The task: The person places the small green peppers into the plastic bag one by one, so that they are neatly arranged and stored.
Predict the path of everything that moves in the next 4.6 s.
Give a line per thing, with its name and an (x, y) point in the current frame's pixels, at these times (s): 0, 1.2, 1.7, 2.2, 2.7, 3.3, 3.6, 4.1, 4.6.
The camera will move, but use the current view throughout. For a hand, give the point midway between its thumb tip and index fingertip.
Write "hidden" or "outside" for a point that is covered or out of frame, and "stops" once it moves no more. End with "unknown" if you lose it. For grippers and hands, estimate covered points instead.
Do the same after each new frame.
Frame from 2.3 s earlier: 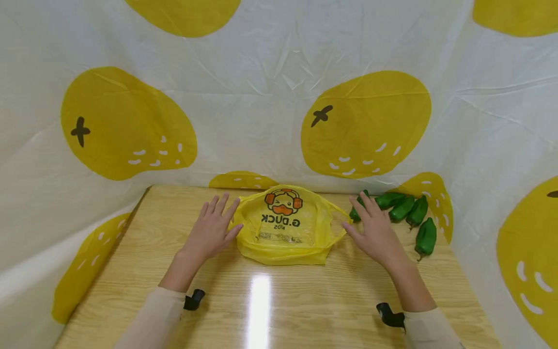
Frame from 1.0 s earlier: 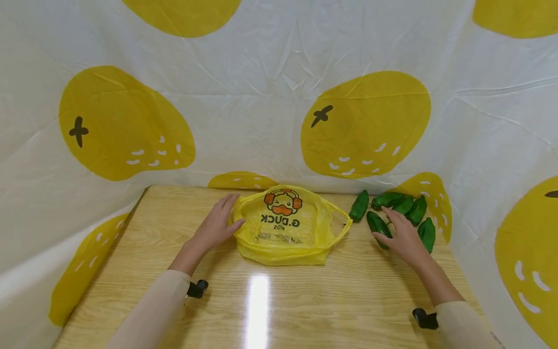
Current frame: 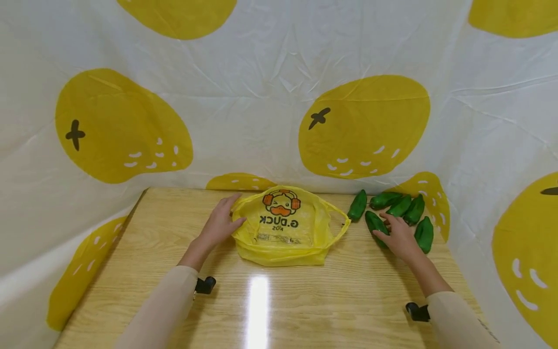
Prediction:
small green pepper: (377, 227) (377, 227) (376, 227) (374, 222) (369, 216) (351, 203) (337, 201) (315, 204) (296, 210)
right hand: (383, 224) (382, 226) (384, 224) (382, 221) (376, 216) (360, 203) (346, 200) (322, 205) (303, 209)

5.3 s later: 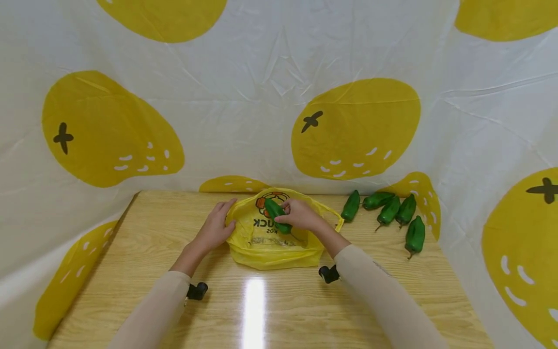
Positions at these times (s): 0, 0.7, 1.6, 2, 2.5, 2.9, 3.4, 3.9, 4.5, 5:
small green pepper: (277, 215) (262, 217) (256, 228) stops
right hand: (282, 214) (266, 217) (263, 225) (263, 224) (264, 218) (267, 213) (275, 209) (302, 202) (353, 197) (370, 202)

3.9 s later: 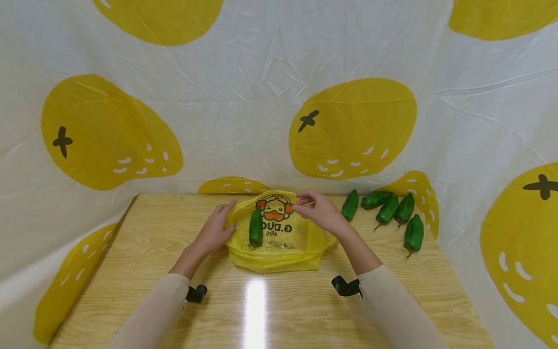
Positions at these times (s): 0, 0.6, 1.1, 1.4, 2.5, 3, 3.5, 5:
small green pepper: (350, 206) (350, 206) (350, 206) (350, 206) (349, 208) (347, 209) (347, 213) (360, 211)
right hand: (300, 202) (351, 196) (368, 202) (363, 202) (356, 206) (356, 210) (355, 214) (369, 212)

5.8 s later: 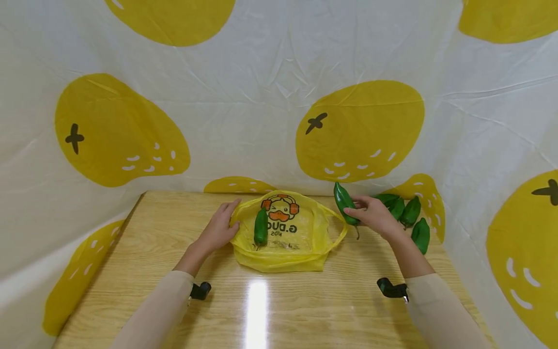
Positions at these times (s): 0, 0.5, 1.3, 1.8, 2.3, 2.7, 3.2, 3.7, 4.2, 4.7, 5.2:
small green pepper: (346, 204) (331, 206) (312, 213) (297, 216) (287, 217) (281, 220) (278, 223) stops
right hand: (354, 204) (338, 206) (318, 213) (304, 217) (293, 216) (286, 220) (281, 223) (280, 224) (281, 222) (284, 218) (295, 214)

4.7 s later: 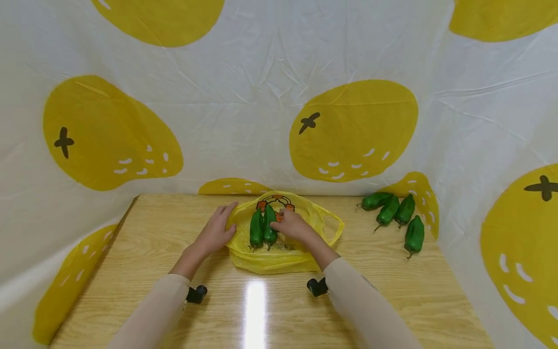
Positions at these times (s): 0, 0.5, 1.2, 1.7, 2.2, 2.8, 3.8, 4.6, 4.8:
right hand: (279, 219) (291, 215) (333, 215) (378, 208) (420, 207) (427, 223) (424, 234) (429, 235) (431, 234)

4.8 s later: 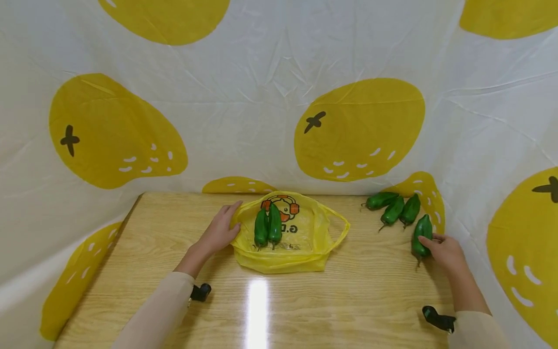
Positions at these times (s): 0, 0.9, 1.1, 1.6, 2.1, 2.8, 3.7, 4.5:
small green pepper: (422, 237) (400, 216) (390, 211) (363, 210) (339, 210) (309, 215) (294, 217) (289, 223)
right hand: (437, 235) (410, 213) (399, 209) (370, 208) (343, 209) (314, 214) (299, 218) (293, 222)

